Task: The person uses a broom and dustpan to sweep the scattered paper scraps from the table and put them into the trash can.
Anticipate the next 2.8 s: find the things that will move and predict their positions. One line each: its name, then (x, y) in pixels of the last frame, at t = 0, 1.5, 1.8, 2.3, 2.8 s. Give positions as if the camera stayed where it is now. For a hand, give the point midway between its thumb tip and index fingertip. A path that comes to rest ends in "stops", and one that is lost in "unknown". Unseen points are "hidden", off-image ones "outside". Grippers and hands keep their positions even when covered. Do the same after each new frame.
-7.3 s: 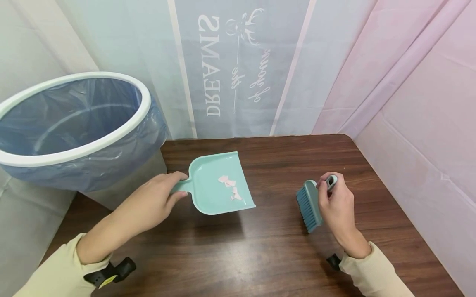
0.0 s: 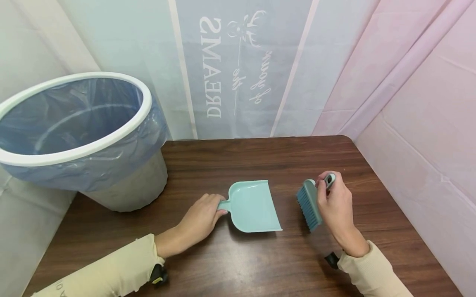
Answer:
mint green dustpan: (251, 206) (260, 213) stops
teal hand brush: (312, 201) (272, 211) (272, 215) stops
left hand: (228, 209) (243, 214) stops
right hand: (328, 180) (277, 221) (261, 241) (255, 253) (254, 249)

